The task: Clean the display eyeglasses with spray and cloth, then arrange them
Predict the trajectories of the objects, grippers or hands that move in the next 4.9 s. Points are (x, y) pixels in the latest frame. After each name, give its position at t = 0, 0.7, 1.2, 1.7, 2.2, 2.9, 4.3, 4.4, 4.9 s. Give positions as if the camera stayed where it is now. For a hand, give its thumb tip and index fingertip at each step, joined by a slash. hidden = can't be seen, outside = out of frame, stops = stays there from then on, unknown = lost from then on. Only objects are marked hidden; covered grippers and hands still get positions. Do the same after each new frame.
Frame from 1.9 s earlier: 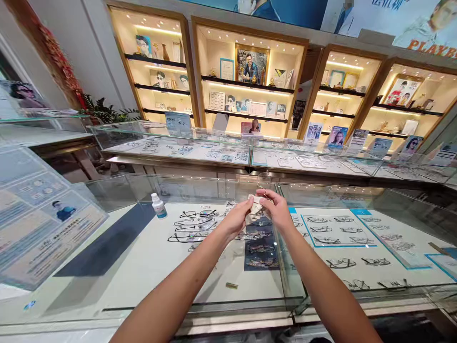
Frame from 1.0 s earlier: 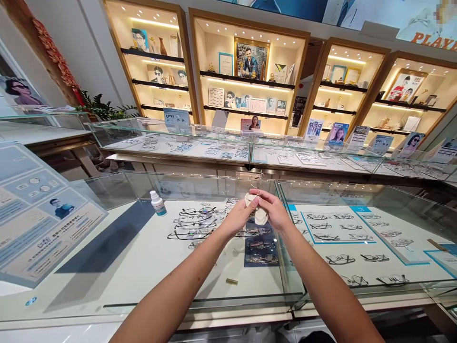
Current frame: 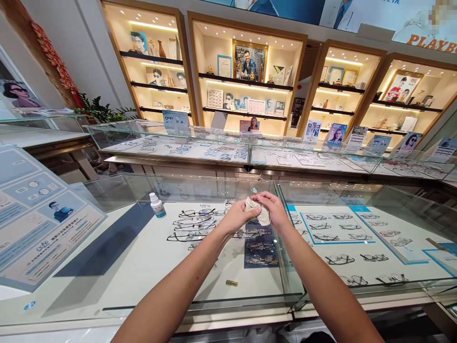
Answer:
left hand: (264, 210)/(261, 208) (260, 201)/(260, 209) (261, 206)/(260, 205) (258, 200)/(260, 211) (262, 209)/(259, 207) (263, 210)/(260, 205) (261, 213)/(261, 208) (263, 213)/(259, 210) (260, 204)/(258, 211)

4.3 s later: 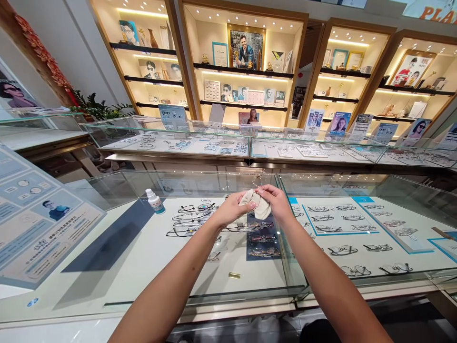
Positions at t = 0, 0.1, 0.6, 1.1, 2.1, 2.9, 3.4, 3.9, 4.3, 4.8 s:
cream cleaning cloth: (257, 204) (257, 205) (259, 208) (257, 209) (260, 207) (258, 201) (286, 245) (287, 268) stops
thin metal-framed eyeglasses: (258, 185) (257, 185) (257, 184) (259, 183) (258, 183) (281, 176) (292, 170) (266, 182) (254, 188) (254, 187)
left hand: (260, 206)/(261, 202) (262, 206)/(258, 203) (258, 197)/(257, 205) (261, 197)/(258, 204) (263, 208)/(261, 204) (252, 188)/(257, 194) (286, 228)/(292, 230) (259, 200)/(257, 195) (255, 197)/(249, 180) (254, 195)/(245, 182)
right hand: (258, 191)/(258, 192) (257, 192)/(257, 193) (258, 193)/(259, 195) (257, 193)/(258, 195) (258, 191)/(260, 194) (286, 175)/(286, 176) (296, 172)/(295, 173) (277, 179)/(273, 181) (264, 189)/(261, 195) (266, 190)/(267, 180)

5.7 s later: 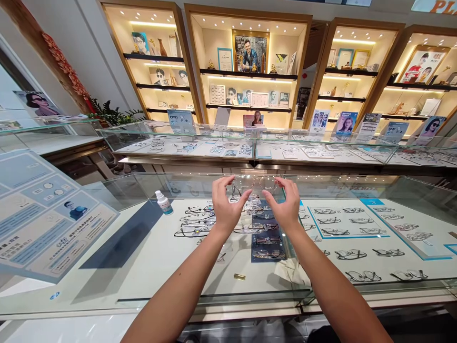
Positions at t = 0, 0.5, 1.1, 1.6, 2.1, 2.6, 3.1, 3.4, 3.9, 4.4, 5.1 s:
left hand: (250, 190)/(235, 177) (251, 195)/(230, 180) (252, 196)/(231, 181) (251, 193)/(232, 178) (253, 194)/(231, 180) (253, 192)/(233, 178) (253, 189)/(239, 178) (251, 189)/(237, 178) (251, 191)/(233, 180) (251, 191)/(236, 178) (258, 196)/(252, 182)
right hand: (266, 191)/(273, 179) (266, 195)/(278, 179) (266, 197)/(284, 180) (266, 194)/(285, 181) (265, 193)/(279, 177) (264, 191)/(273, 180) (265, 190)/(278, 179) (265, 192)/(278, 178) (280, 181)/(272, 179) (280, 181)/(271, 179) (266, 191)/(263, 193)

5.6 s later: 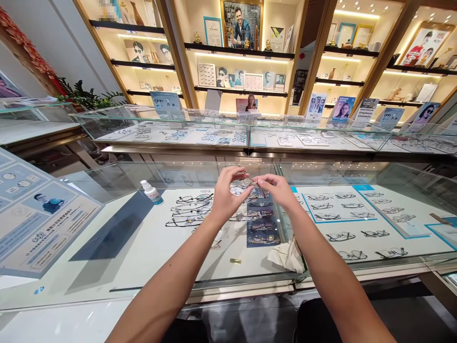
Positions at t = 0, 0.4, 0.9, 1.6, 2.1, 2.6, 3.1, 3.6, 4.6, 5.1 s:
thin metal-framed eyeglasses: (247, 181) (246, 176) (245, 177) (243, 191) stops
eyeglasses with dark temples: hidden hidden hidden (238, 205) (238, 205) (238, 205) (239, 203) (244, 177) (248, 177) (250, 175)
left hand: (253, 186)/(246, 170) (248, 183)/(242, 175) (253, 183)/(251, 185) (240, 202)/(239, 206) (236, 208)/(238, 210) (239, 197)/(239, 197) (240, 196)/(241, 199) (244, 178)/(244, 181) (250, 183)/(245, 184) (245, 179)/(241, 181)
right hand: (257, 180)/(256, 183) (258, 180)/(257, 181) (253, 181)/(248, 183) (276, 167)/(285, 186) (267, 172)/(275, 191) (266, 172)/(261, 196) (263, 175)/(256, 196) (264, 173)/(262, 192) (251, 186)/(253, 188) (264, 176)/(263, 177)

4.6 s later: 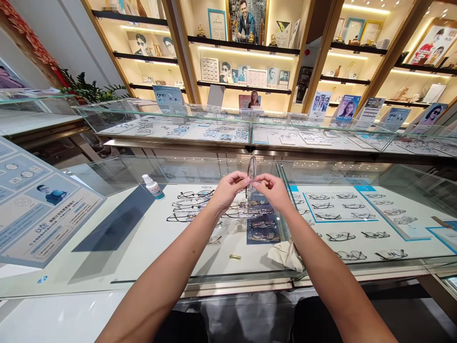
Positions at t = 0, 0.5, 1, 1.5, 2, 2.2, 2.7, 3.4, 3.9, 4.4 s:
eyeglasses with dark temples: (251, 174) (252, 172) (253, 173) (251, 174) (250, 175) (251, 174) (240, 177) (249, 174) (260, 170) (269, 173)
left hand: (251, 180)/(247, 181) (246, 176)/(243, 178) (244, 176)/(241, 178) (247, 179)/(244, 181) (247, 178)/(244, 180) (244, 175)/(241, 177) (232, 167)/(227, 169) (251, 179)/(247, 180) (244, 175)/(245, 170) (163, 181)/(131, 180)
right hand: (253, 184)/(254, 185) (266, 174)/(265, 174) (271, 171)/(277, 159) (266, 175)/(267, 161) (259, 180)/(254, 171) (261, 180)/(257, 171) (261, 185)/(261, 181) (250, 185)/(248, 176) (253, 184)/(251, 179) (259, 181)/(257, 182)

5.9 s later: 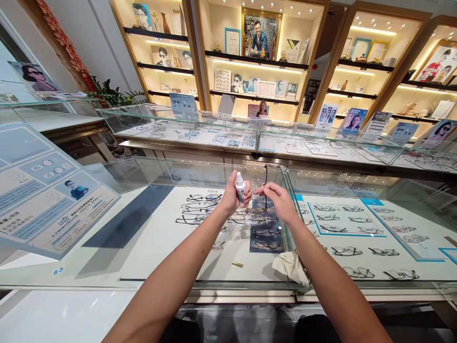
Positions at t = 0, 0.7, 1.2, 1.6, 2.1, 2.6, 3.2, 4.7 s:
cream cleaning cloth: (290, 267) (290, 267) (290, 267) (290, 267) (290, 267) (290, 267) (290, 267) (268, 196)
eyeglasses with dark temples: (263, 188) (260, 190) (271, 182) (272, 183) (271, 183) (271, 183) (286, 175) (278, 178)
small white spray bottle: (241, 188) (246, 189) (253, 193) (229, 173) (172, 178) (174, 180) (178, 183) (178, 183)
left hand: (236, 169)/(244, 194) (249, 177)/(248, 197) (257, 185)/(250, 202) (236, 170)/(234, 179) (183, 176)/(176, 174) unknown
right hand: (263, 188)/(261, 196) (260, 192)/(257, 201) (271, 182)/(266, 187) (272, 182)/(268, 187) (273, 182)/(269, 186) (273, 182)/(269, 186) (289, 173)/(284, 177) (276, 179)/(271, 183)

